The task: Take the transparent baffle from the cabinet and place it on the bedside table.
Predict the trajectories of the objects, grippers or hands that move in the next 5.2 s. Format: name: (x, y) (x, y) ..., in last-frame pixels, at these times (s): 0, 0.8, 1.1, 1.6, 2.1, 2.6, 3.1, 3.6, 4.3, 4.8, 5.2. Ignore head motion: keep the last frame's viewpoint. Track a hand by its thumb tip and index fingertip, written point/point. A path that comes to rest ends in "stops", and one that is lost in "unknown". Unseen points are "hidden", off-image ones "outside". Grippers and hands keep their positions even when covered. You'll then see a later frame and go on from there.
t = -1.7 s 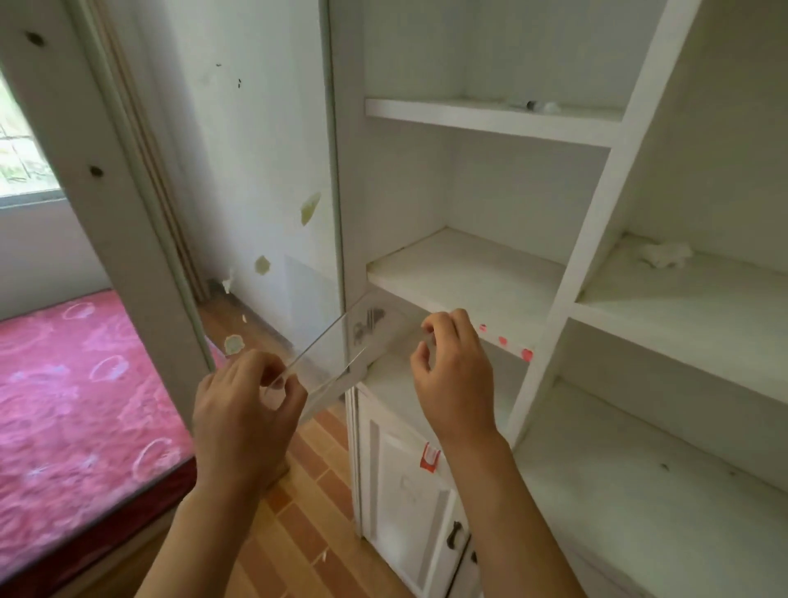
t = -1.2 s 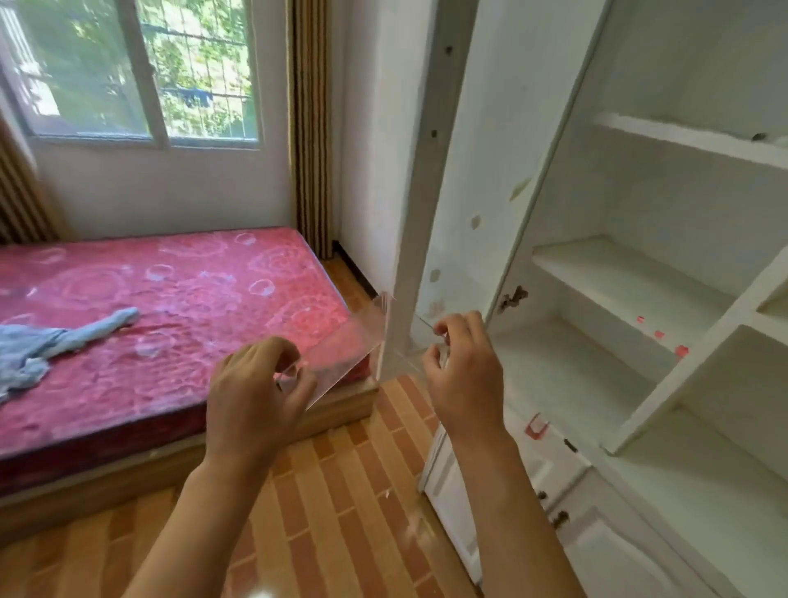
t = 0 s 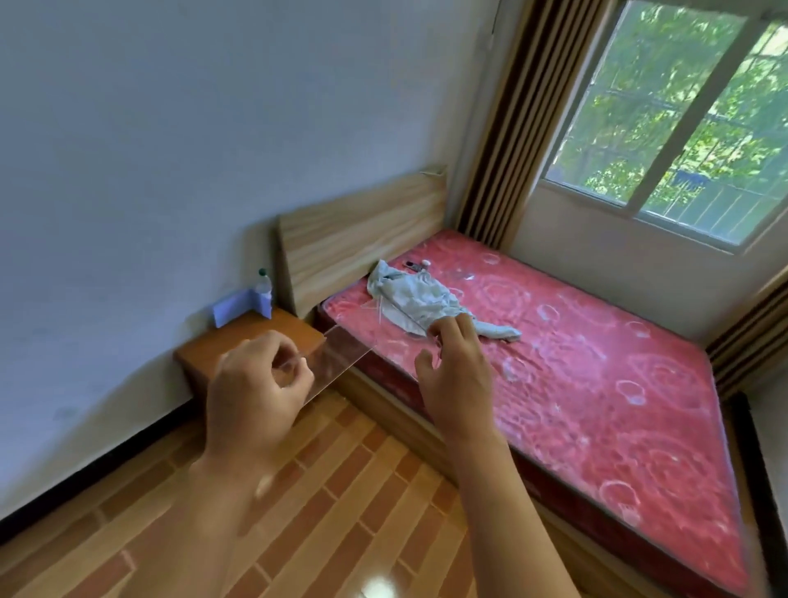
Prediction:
transparent L-shaped baffle: (355, 342) (294, 257) (247, 241) (197, 209) (205, 211) (217, 219) (215, 249) (213, 284) (217, 306) (218, 312) (218, 313)
left hand: (304, 362)/(295, 362) (243, 289)/(241, 283) (198, 269)/(192, 263) (152, 232)/(145, 229) (166, 230)/(163, 225) (175, 232)/(173, 227) (176, 260)/(172, 256) (179, 296)/(175, 293) (186, 321)/(181, 318) (187, 328)/(188, 324) (204, 318)/(209, 310)
right hand: (427, 353)/(429, 337) (339, 269)/(338, 259) (294, 255)/(290, 244) (242, 226)/(236, 216) (243, 226)/(239, 219) (247, 228)/(246, 224) (242, 261)/(239, 259) (236, 298)/(235, 294) (239, 321)/(238, 318) stops

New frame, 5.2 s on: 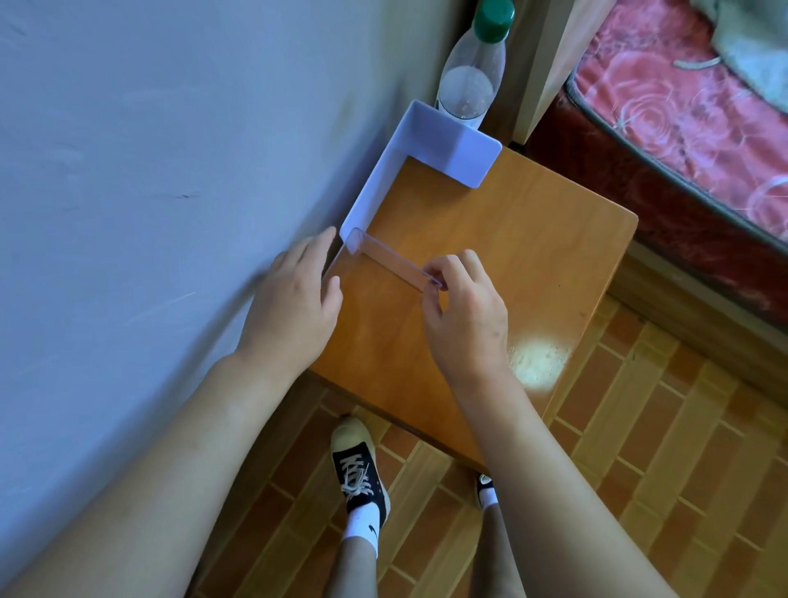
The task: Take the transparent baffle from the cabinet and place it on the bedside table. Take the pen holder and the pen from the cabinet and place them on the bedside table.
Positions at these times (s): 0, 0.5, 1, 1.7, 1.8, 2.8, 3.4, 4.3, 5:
left hand: (332, 276)/(326, 232) (323, 277)/(329, 238) (327, 283)/(325, 237) (300, 308)/(292, 256) (282, 312)/(280, 253) unknown
right hand: (437, 281)/(431, 274) (431, 276)/(424, 268) (428, 279)/(424, 264) (487, 276)/(491, 235) (511, 269)/(516, 223) unknown

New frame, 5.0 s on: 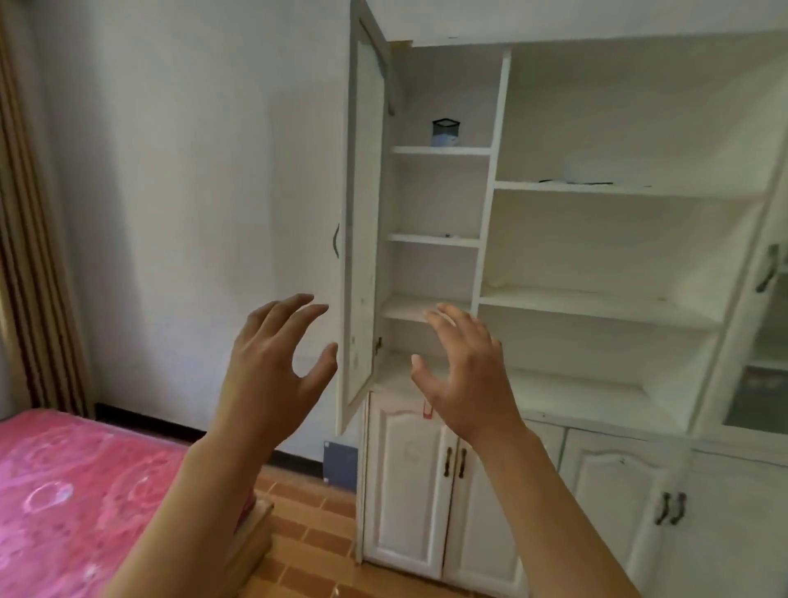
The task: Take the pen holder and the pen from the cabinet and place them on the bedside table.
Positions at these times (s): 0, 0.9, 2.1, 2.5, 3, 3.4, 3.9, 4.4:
left hand: (334, 347)/(323, 308) (412, 262)/(414, 240) (463, 250)/(455, 235) (448, 241)/(443, 229) (441, 238)/(439, 228) (444, 236)/(443, 228) (439, 233)/(437, 227) (440, 226)/(442, 222)
right hand: (417, 354)/(426, 314) (454, 267)/(468, 243) (486, 251)/(486, 234) (468, 242)/(468, 226) (457, 233)/(452, 228) (453, 231)/(450, 235) (451, 231)/(448, 232) (451, 223)/(449, 223)

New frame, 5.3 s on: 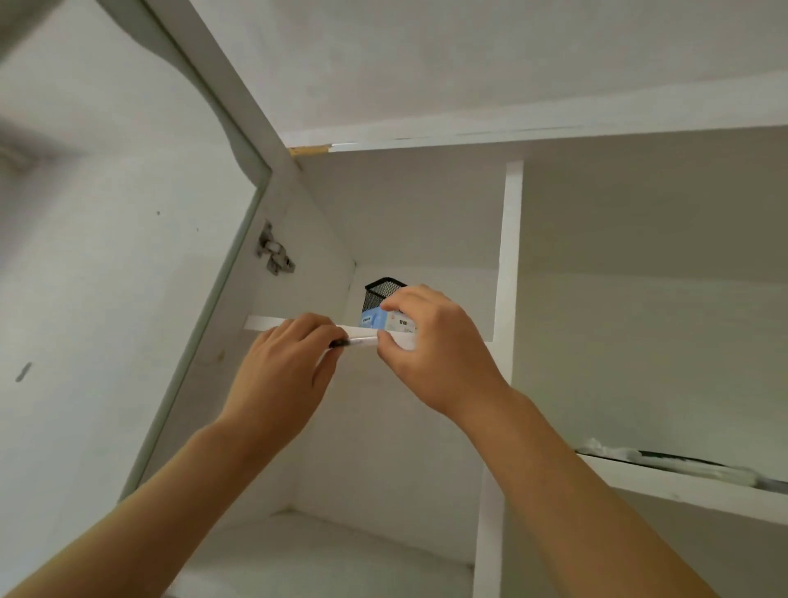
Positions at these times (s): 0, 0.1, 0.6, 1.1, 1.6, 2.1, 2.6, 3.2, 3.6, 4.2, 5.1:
pen with white cap: (346, 342) (341, 331) (342, 305) (340, 305) (341, 304) (338, 306) (340, 305) (338, 300) (328, 297) (315, 284) hidden
black mesh pen holder: (385, 306) (385, 306) (385, 306) (385, 306) (383, 303) (382, 304) (384, 301) (394, 282) (392, 282) (403, 272) outside
left hand: (336, 347)/(337, 342) (328, 333)/(333, 333) (328, 311)/(334, 310) (326, 314)/(331, 311) (326, 315)/(331, 313) (325, 315)/(332, 313) (325, 315)/(331, 312) (325, 310)/(326, 315) (319, 302)/(325, 306) (308, 293)/(313, 293) unknown
right hand: (385, 330)/(384, 310) (386, 316)/(385, 298) (379, 302)/(388, 272) (378, 318)/(393, 279) (376, 320)/(397, 289) (366, 314)/(392, 307) (380, 307)/(402, 314) (392, 288)/(408, 275) (386, 287)/(402, 267) (403, 282)/(417, 259) outside/(280, 561)

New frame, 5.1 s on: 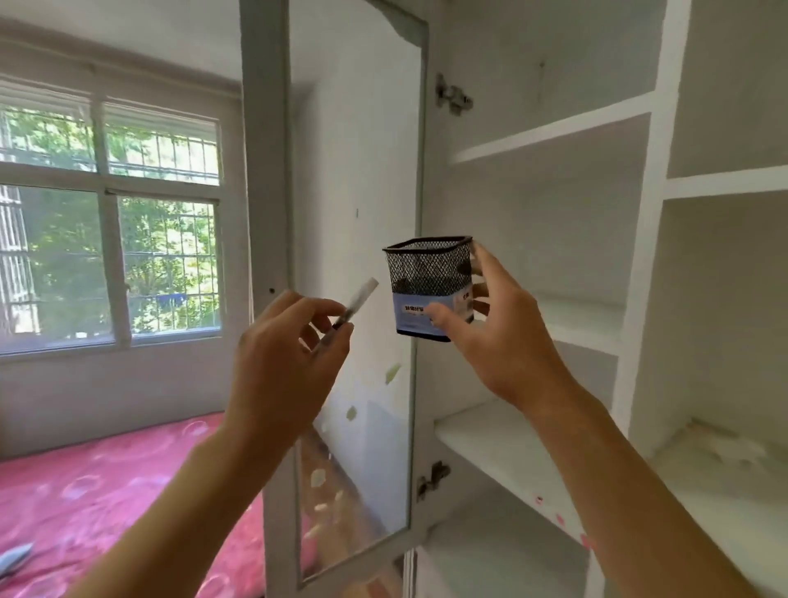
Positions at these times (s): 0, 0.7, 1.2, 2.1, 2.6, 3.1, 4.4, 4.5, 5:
pen with white cap: (343, 318) outside outside hidden hidden hidden hidden hidden hidden
black mesh pen holder: (431, 289) (32, 510) outside outside outside hidden hidden hidden hidden
left hand: (345, 328)/(341, 315) outside outside unknown
right hand: (431, 302)/(460, 240) (8, 557)/(97, 439) outside outside outside unknown

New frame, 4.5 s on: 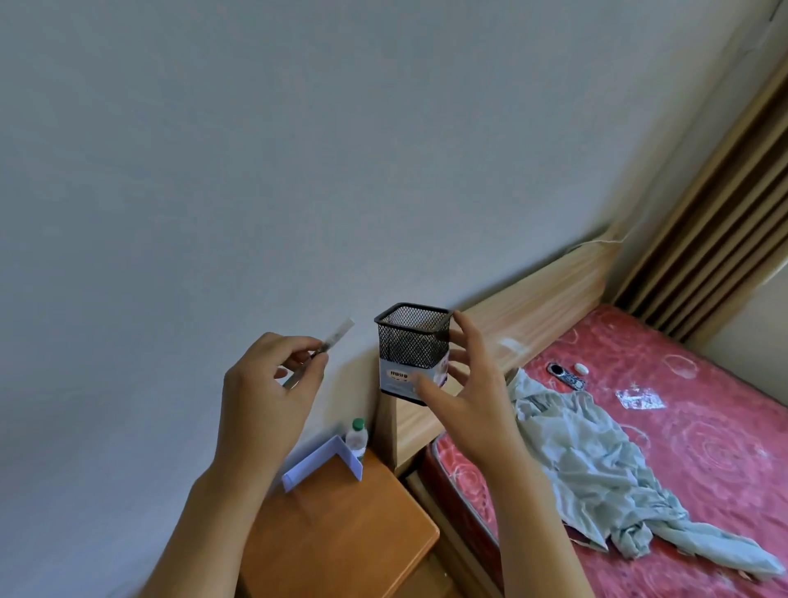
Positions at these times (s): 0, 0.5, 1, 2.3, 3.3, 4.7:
pen with white cap: (320, 351) (358, 341) (344, 374) (313, 453) (312, 459) (309, 459)
black mesh pen holder: (414, 353) (421, 361) (394, 404) (334, 472) (338, 478) (335, 460)
left hand: (316, 360)/(319, 350) (357, 348)/(360, 341) (341, 378)/(346, 374) (310, 454)/(314, 451) (309, 460)/(311, 457) (306, 460)/(309, 457)
right hand: (416, 374)/(446, 313) (421, 377)/(450, 337) (390, 421)/(418, 389) (331, 487)/(350, 468) (334, 497)/(356, 473) (328, 476)/(351, 462)

